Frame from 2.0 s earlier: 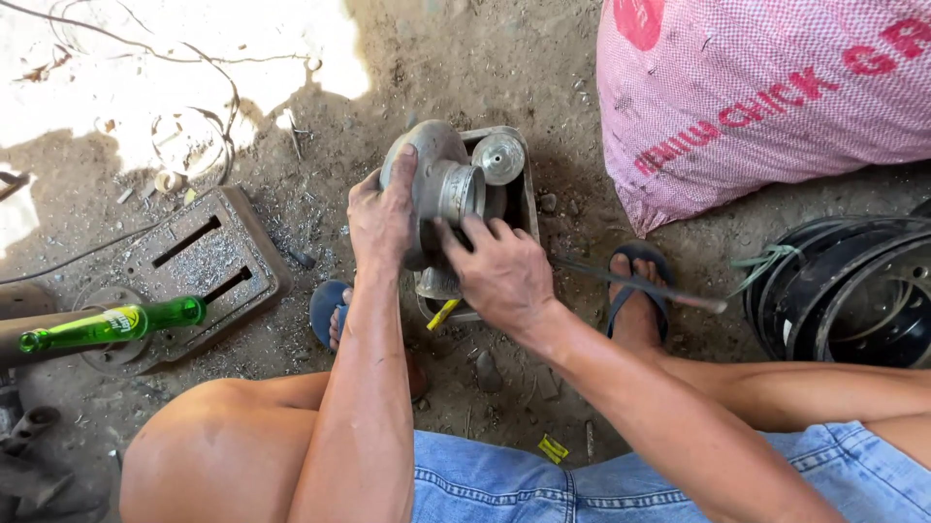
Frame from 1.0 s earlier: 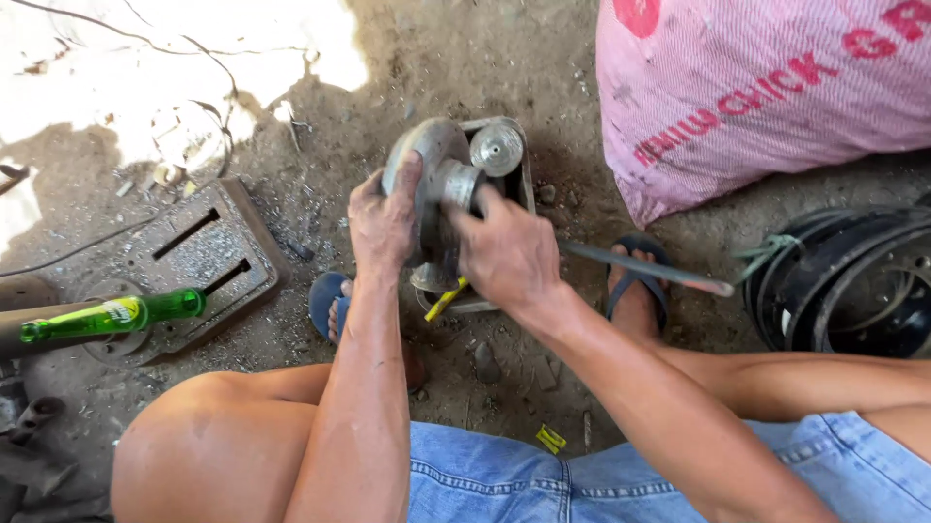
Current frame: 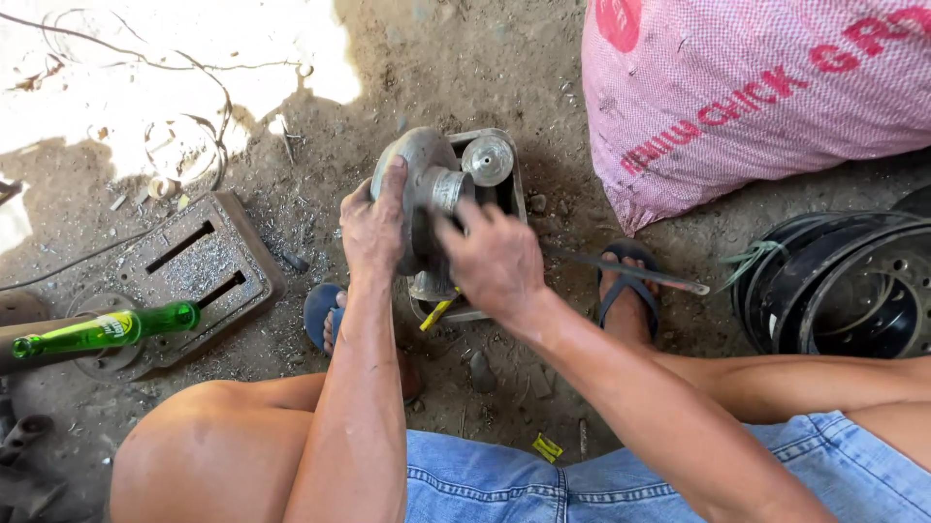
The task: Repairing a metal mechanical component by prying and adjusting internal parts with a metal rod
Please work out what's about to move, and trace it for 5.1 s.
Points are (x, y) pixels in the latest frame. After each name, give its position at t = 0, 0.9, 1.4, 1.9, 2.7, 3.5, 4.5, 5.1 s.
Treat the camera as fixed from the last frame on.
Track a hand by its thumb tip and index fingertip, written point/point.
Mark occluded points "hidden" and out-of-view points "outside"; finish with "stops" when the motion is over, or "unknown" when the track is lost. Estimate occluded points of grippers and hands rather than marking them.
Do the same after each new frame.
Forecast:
gray metal turbo housing: (423, 196) (409, 180) (405, 167) (411, 177) stops
long thin hacksaw blade: (579, 259) (661, 216) (650, 231) (636, 235) (585, 218) (581, 226) (583, 241) (578, 224)
left hand: (398, 160)/(403, 194) (381, 139)/(385, 155) (407, 169)/(373, 163) (424, 176)/(381, 166) (388, 148)/(369, 144) (388, 149)/(370, 146) (379, 152)/(365, 146) (378, 148)/(366, 142)
right hand: (456, 232)/(432, 219) (610, 147)/(604, 116) (582, 164)/(569, 148) (553, 179)/(537, 161) (461, 185)/(446, 190) (454, 194)/(439, 196) (448, 216)/(432, 222) (453, 188)/(433, 196)

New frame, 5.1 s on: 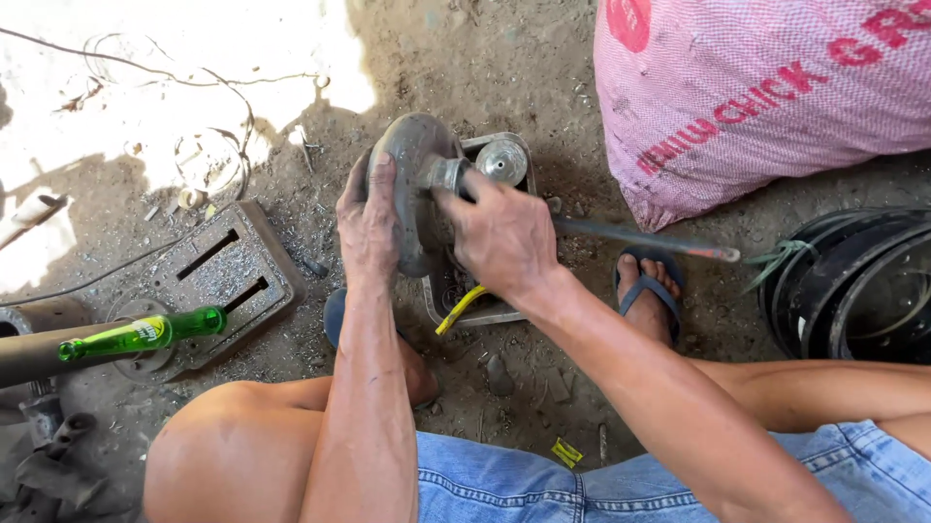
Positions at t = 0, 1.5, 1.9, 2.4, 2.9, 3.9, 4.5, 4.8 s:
long thin hacksaw blade: (586, 227) (586, 210) (589, 216) (592, 229) (587, 238) (593, 258) (597, 239) (641, 235)
left hand: (386, 155)/(375, 150) (392, 154)/(377, 149) (393, 152)/(380, 149) (391, 151)/(380, 147) (391, 148)/(404, 145) (367, 166)/(398, 192) (377, 154)/(415, 183) (370, 155)/(401, 183)
right hand: (459, 193)/(441, 201) (457, 180)/(440, 188) (471, 184)/(449, 187) (463, 201)/(447, 204) (465, 209)/(444, 201) (454, 222)/(439, 215) (489, 224)/(464, 204) (564, 177)/(557, 151)

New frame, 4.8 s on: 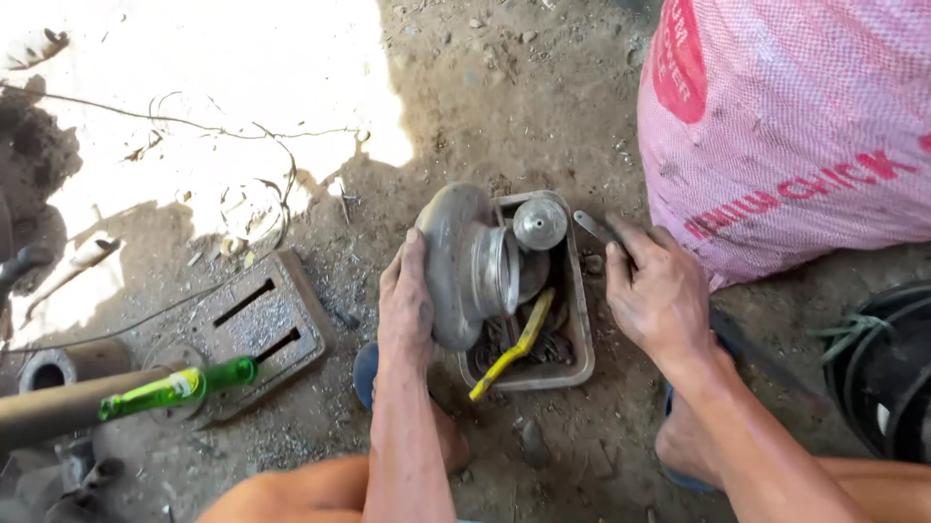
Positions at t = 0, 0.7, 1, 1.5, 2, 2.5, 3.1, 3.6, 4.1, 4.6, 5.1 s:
gray metal turbo housing: (465, 267) (456, 266) (470, 281) (468, 298) (469, 301) (471, 301) (464, 301) stops
long thin hacksaw blade: (698, 312) (642, 292) (659, 317) (651, 332) (667, 299) (657, 335) (652, 327) (667, 319) (664, 282) (650, 331) (650, 312)
left hand: (416, 230)/(444, 253) (469, 222)/(439, 223) (478, 282)/(447, 256) (460, 260)/(440, 255) (465, 263)/(444, 251) (473, 260)/(452, 248) (457, 253)/(444, 248) (455, 251)/(441, 247) (463, 256)/(449, 247) (448, 249)/(442, 245) (456, 247)/(448, 242)
right hand: (612, 248)/(604, 219) (572, 256)/(555, 238) (548, 271)/(530, 249) (520, 299)/(491, 302) (534, 286)/(520, 306) (521, 299)/(516, 325) (514, 294)/(507, 322) (506, 312)/(510, 347) (511, 278)/(507, 294) (508, 314)/(491, 324) (510, 283)/(492, 298)

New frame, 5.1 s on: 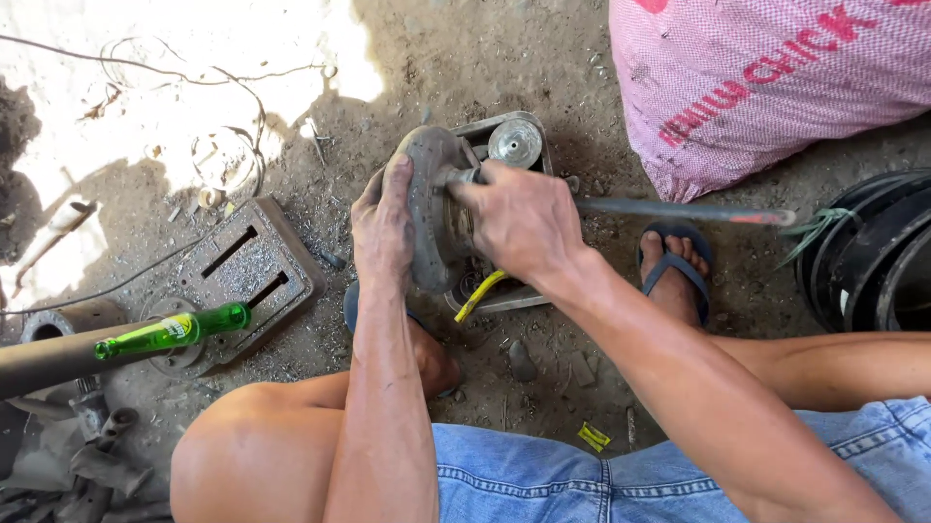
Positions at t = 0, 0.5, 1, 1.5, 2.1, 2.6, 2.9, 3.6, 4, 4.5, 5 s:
long thin hacksaw blade: (617, 205) (613, 217) (644, 206) (638, 207) (632, 208) (633, 230) (629, 229) (630, 212) (631, 222) stops
right hand: (479, 187)/(465, 208) (470, 200)/(460, 217) (491, 199)/(482, 216) (494, 186)/(482, 195) (490, 184)/(475, 188) (496, 204)/(482, 207) (495, 202)/(476, 202) (488, 183)/(475, 185) (479, 194)/(475, 199) (487, 204)/(476, 203) (486, 208)/(470, 206)

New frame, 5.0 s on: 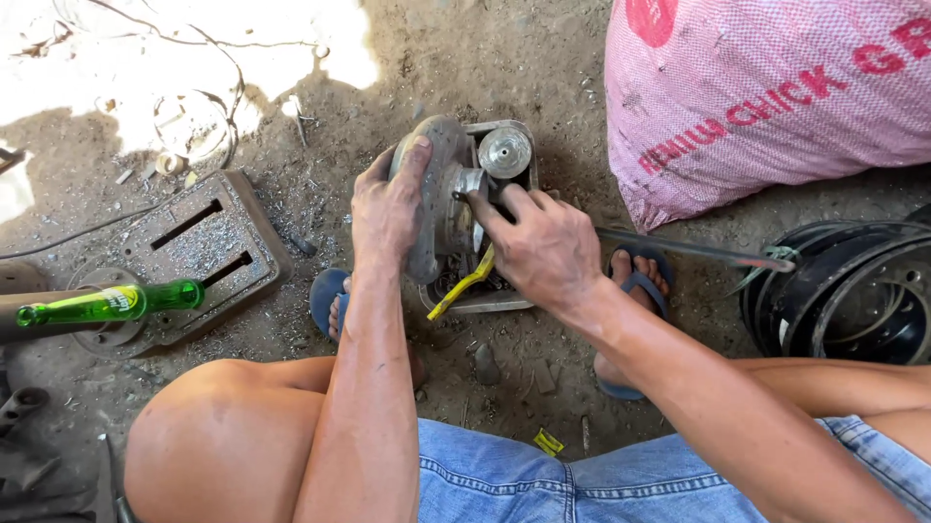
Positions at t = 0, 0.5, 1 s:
right hand: (489, 204)/(470, 201) (488, 180)/(471, 172) (483, 190)/(472, 189)

